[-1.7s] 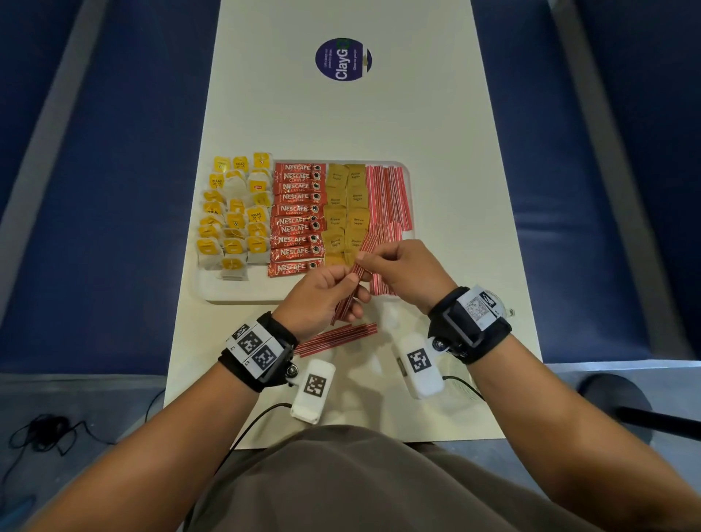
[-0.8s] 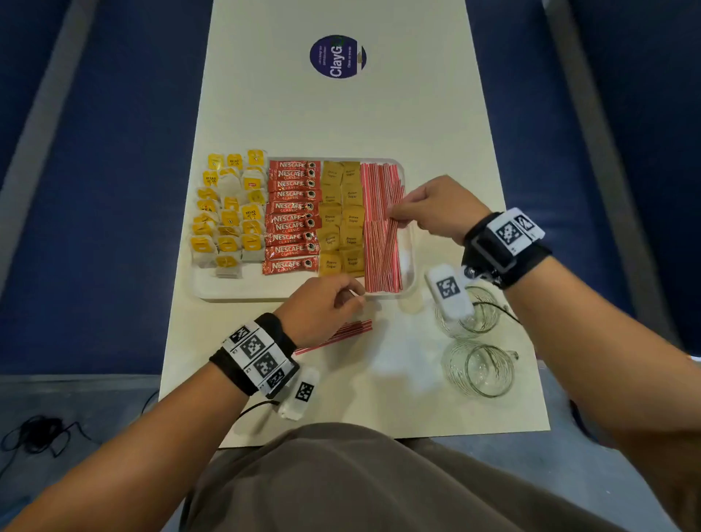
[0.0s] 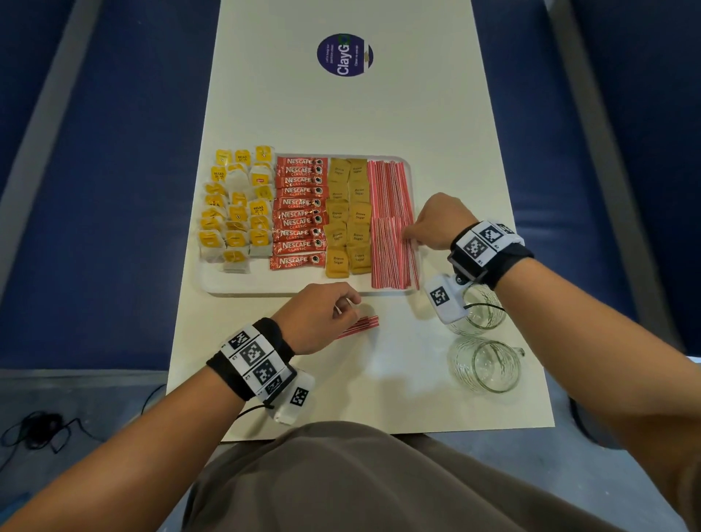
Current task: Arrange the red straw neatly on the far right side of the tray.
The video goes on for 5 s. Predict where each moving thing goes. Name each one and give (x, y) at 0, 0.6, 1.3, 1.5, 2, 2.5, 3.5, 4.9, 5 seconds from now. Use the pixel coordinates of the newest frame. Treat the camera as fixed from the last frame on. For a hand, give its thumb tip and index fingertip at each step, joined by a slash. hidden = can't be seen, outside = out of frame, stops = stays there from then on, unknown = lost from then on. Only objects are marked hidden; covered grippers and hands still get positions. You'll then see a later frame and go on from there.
bunch of red straws: (359, 322) (359, 322) (359, 322) (359, 322) (359, 322) (332, 339) (336, 373) (351, 332) (355, 332)
left hand: (357, 307)/(359, 302) (351, 312)/(353, 305) (341, 326)/(340, 309) (340, 327)/(340, 309) (338, 335)/(339, 317) (330, 340)/(328, 326) (325, 343)/(326, 342) (334, 302)/(348, 323) (336, 301)/(349, 324)
right hand: (404, 231)/(421, 238) (408, 253)/(431, 247) (416, 248)/(434, 248) (407, 247)/(428, 249) (402, 243)/(424, 246) (344, 327)/(341, 308) (346, 338)/(349, 340) (355, 284)/(338, 278) (355, 287)/(339, 276)

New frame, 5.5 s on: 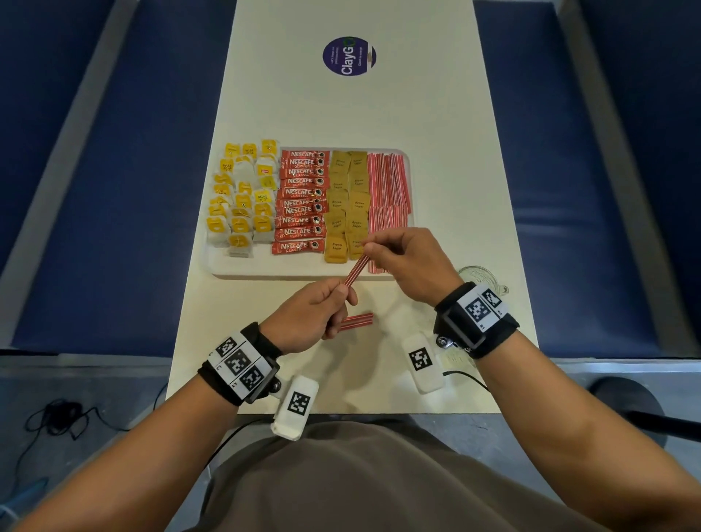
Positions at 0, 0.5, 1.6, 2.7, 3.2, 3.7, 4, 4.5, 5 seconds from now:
bunch of red straws: (355, 272) (363, 261) (405, 240) hidden hidden hidden hidden hidden hidden
bunch of red straws: (354, 321) (354, 321) (354, 321) (339, 318) (340, 319) (340, 321) (338, 318) (337, 291) (327, 298)
left hand: (342, 285)/(353, 305) (353, 279)/(358, 302) (340, 312)/(338, 317) (330, 318)/(332, 319) (327, 314)/(327, 317) (330, 316)/(330, 319) (327, 315)/(330, 319) (326, 303)/(337, 310) (329, 290)/(346, 301)
right hand: (367, 247)/(361, 244) (365, 249)/(365, 269) (401, 224)/(415, 231) (348, 310)/(352, 294) (351, 316)/(358, 315) (353, 313)/(361, 316) (350, 312)/(351, 317) (349, 279)/(342, 267) (342, 281)/(330, 271)

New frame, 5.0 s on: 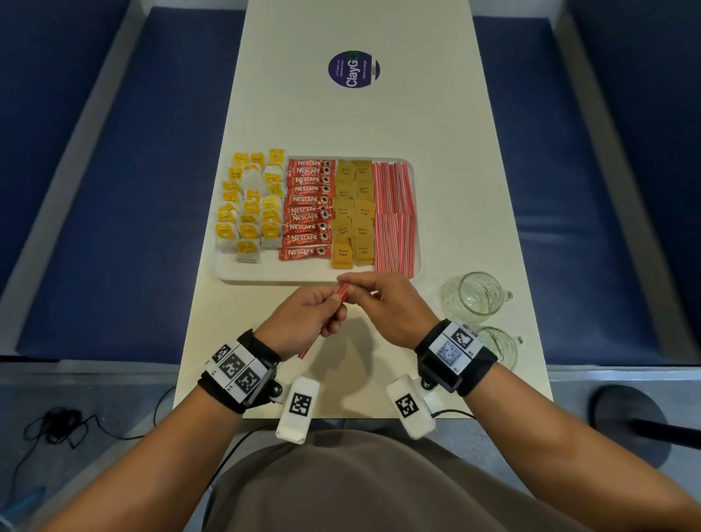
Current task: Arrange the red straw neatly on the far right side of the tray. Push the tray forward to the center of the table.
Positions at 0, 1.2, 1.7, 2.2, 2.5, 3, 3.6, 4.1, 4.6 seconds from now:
bunch of red straws: (334, 304) (358, 282) (357, 276) (383, 243) (396, 246) (398, 245) hidden hidden hidden
left hand: (337, 295)/(354, 306) (352, 293)/(357, 315) (352, 288)/(354, 309) (346, 277)/(345, 274) (327, 275)/(330, 279) (322, 264)/(322, 263) (230, 231)/(208, 231) (238, 237)/(213, 240) (245, 241)/(237, 238)
right hand: (350, 286)/(338, 277) (363, 260)/(362, 279) (358, 264)/(364, 286) (380, 216)/(387, 236) (392, 221)/(403, 232) (396, 217)/(413, 232) (383, 220)/(410, 209) (377, 243)/(398, 244) (380, 239)/(398, 235)

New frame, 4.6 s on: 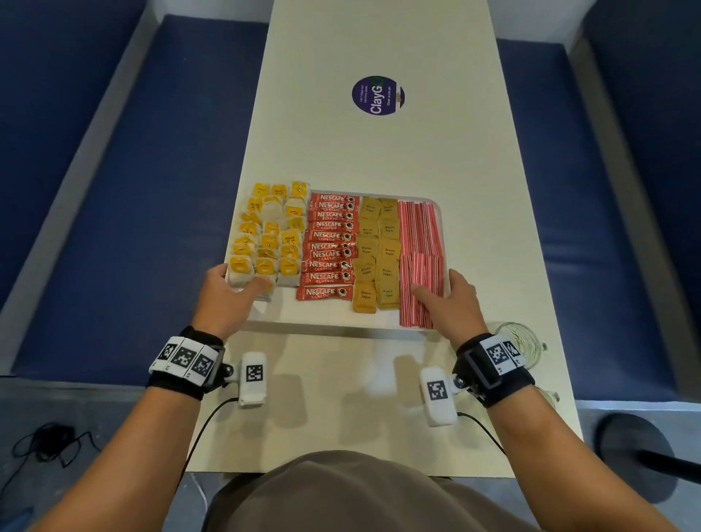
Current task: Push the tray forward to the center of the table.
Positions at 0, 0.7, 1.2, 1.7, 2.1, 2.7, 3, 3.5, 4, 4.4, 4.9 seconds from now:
white tray of sachets and straws: (338, 261) (339, 232) (339, 194) (339, 147) (334, 149) (331, 162) stops
left hand: (268, 278)/(258, 274) (255, 255)/(238, 243) (258, 215)/(249, 207) (264, 168)/(255, 163) (268, 168)/(259, 164) (268, 179)/(255, 180) (271, 177)/(254, 178) (273, 186)/(257, 181) (269, 212)/(254, 192) (269, 212)/(255, 193) (267, 213)/(253, 200)
right hand: (411, 284)/(426, 276) (417, 268)/(436, 242) (418, 217)/(434, 199) (412, 163)/(427, 152) (397, 159)/(414, 153) (391, 171)/(407, 166) (391, 172)/(408, 172) (390, 182)/(408, 188) (393, 216)/(405, 207) (392, 217)/(406, 209) (411, 207)/(427, 185)

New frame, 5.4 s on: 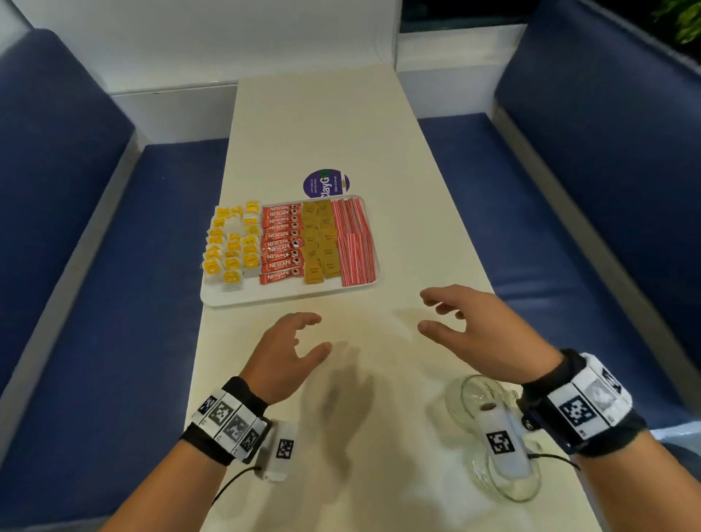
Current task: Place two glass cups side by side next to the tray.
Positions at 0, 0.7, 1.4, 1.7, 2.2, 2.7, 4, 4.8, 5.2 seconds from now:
clear glass mug: (480, 403) (480, 403) (461, 387) (451, 375) (433, 373) (410, 394) (389, 386) (379, 311) (385, 305)
clear glass mug: (506, 474) (506, 474) (506, 474) (506, 474) (506, 474) (506, 474) (476, 386) (428, 262) (411, 240)
left hand: (328, 343)/(322, 317) (453, 413)/(445, 370) (472, 415)/(452, 361) (488, 409)/(457, 344) (480, 407)/(445, 344) (455, 429)/(421, 366) (425, 419)/(396, 362) (403, 333)/(380, 287) (406, 324)/(385, 280)
right hand: (420, 321)/(419, 291) (515, 391)/(490, 371) (508, 384)/(496, 378) (502, 372)/(488, 364) (516, 420)/(496, 365) (512, 526)/(478, 428) (468, 417)/(466, 358) (422, 276)/(429, 235) (404, 253)/(413, 218)

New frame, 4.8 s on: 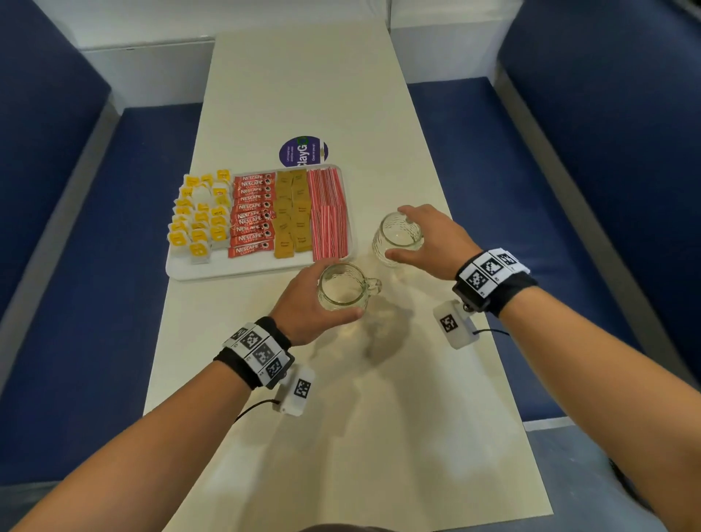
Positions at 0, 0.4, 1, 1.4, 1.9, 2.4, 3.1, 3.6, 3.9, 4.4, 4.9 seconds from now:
clear glass mug: (344, 289) (354, 281) (353, 276) stops
clear glass mug: (398, 238) (384, 214) (372, 215) (373, 215) (373, 216) (372, 211) (367, 180) (366, 173) stops
left hand: (363, 312)/(345, 264) (371, 302)/(354, 256) (367, 296)/(353, 253) (374, 292)/(355, 245) (361, 218)/(349, 191) (365, 219)/(359, 195) (355, 184)/(353, 168) (355, 177)/(352, 161) (355, 178)/(351, 162) (350, 201)/(347, 190) (354, 289)/(350, 250)
right hand: (389, 252)/(401, 209) (375, 228)/(388, 191) (364, 230)/(376, 193) (366, 231)/(377, 188) (387, 207)/(386, 179) (384, 219)/(387, 193) (380, 185)/(381, 162) (379, 178)/(380, 156) (380, 180)/(380, 158) (387, 202)/(382, 192) (387, 267)/(379, 260)

